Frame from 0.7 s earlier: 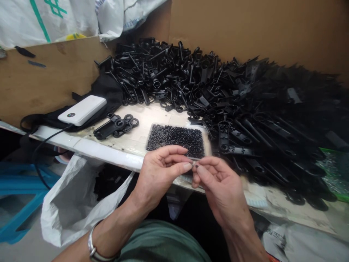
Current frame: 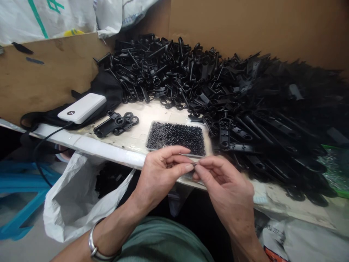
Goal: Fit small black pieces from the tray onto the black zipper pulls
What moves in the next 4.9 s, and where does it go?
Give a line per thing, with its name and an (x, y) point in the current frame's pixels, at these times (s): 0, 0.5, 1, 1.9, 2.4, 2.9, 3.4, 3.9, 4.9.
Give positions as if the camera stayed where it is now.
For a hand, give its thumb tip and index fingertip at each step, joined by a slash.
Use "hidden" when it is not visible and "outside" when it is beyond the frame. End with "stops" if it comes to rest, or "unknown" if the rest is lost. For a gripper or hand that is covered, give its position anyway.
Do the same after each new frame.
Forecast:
small black piece: (195, 166) (195, 165) (206, 168) (199, 170) hidden hidden hidden hidden hidden
left hand: (196, 165)/(191, 152) (194, 168)/(194, 159) (182, 169)/(186, 160) (180, 174)/(187, 174) (179, 176)/(193, 176) (178, 179)/(194, 179) (180, 184)/(188, 185) (176, 178)/(195, 176) (173, 173)/(196, 174)
right hand: (197, 167)/(198, 165) (198, 169)/(193, 171) (210, 169)/(207, 172) (204, 172)/(201, 176) (201, 173)/(205, 185) (200, 172)/(206, 184) (209, 178)/(198, 185) (207, 173)/(206, 183) (213, 181)/(207, 179)

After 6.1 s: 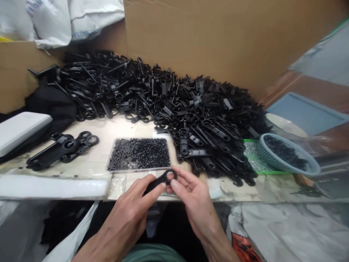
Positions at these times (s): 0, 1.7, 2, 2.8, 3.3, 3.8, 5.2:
black zipper pull: (52, 154) (60, 149) (108, 162) (153, 188) (153, 186) (153, 186) (151, 184)
left hand: (141, 199)/(165, 186) (56, 141)/(76, 138) (122, 191)/(134, 172) (142, 195)/(149, 182) (141, 194)/(149, 182) (142, 194)/(149, 183) (122, 154)/(125, 162)

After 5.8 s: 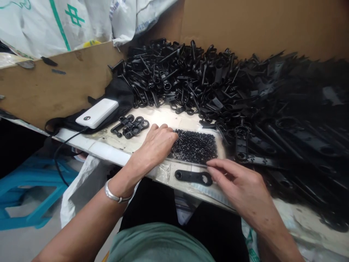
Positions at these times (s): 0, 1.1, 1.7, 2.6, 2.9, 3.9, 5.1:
small black piece: (207, 164) (212, 169) (218, 170) (221, 180) (220, 182) (229, 186) (220, 185)
tiny metal spring: hidden hidden (208, 166) (217, 178) (217, 179) (220, 183) (218, 185)
left hand: (170, 139)/(170, 147) (172, 138)/(176, 140) (208, 165)/(208, 161) (222, 179)/(216, 173) (221, 180)/(215, 175) (225, 184)/(218, 178) (227, 189)/(222, 187)
right hand: (210, 167)/(207, 165) (215, 171)/(211, 167) (221, 174)/(217, 168) (223, 183)/(225, 179) (224, 183)/(226, 178) (232, 188)/(229, 181) (223, 190)/(220, 188)

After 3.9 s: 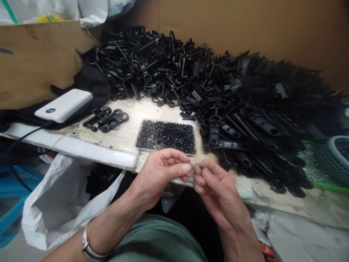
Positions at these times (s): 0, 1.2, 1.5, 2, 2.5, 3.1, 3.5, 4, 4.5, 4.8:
black zipper pull: (174, 165) (174, 165) (174, 165) (174, 165) (178, 170) (179, 170) stops
small black piece: (200, 168) (193, 168) (189, 169) (196, 171) (190, 171) (187, 170) (188, 171) (189, 171) (188, 171) hidden
left hand: (195, 166)/(191, 162) (198, 170)/(194, 169) (188, 172)/(190, 171) (167, 168)/(173, 163) (169, 173)/(176, 172) (175, 174)/(181, 173) stops
right hand: (202, 169)/(200, 164) (196, 173)/(193, 171) (192, 173)/(188, 174) (197, 172)/(195, 172) (194, 173)/(191, 176) (191, 174)/(189, 177) (188, 174)/(188, 182) (189, 172)/(187, 175) (189, 172)/(188, 178) (187, 172)/(193, 185)

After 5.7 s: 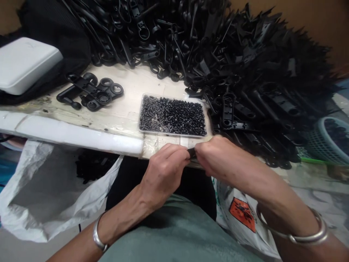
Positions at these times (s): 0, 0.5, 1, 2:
black zipper pull: (191, 153) (190, 153) (191, 153) (198, 157)
left hand: (186, 158)/(190, 162) (183, 158)/(192, 163) (180, 159)/(195, 161) (187, 167)/(203, 164)
right hand: (208, 158)/(211, 166) (205, 160)/(201, 171) (215, 154)/(210, 158) (217, 158)/(207, 146)

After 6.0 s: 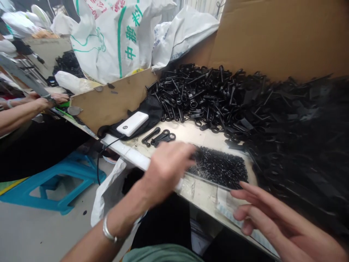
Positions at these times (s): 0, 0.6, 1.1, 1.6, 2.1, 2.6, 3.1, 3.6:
black zipper pull: (188, 156) (230, 208) (225, 200) stops
left hand: (192, 160)/(194, 151) (216, 205)/(230, 210) (210, 201)/(219, 196) (217, 196)/(218, 190) (219, 202)/(218, 208) (217, 200)/(216, 210) (218, 200)/(217, 211) (211, 196)/(215, 202)
right hand: (253, 206)/(246, 187) (251, 213)/(243, 206) (229, 174)/(226, 174) (243, 186)/(235, 186) (237, 208)/(232, 217) (246, 216)/(264, 235) (247, 217)/(265, 234) (245, 209)/(241, 216)

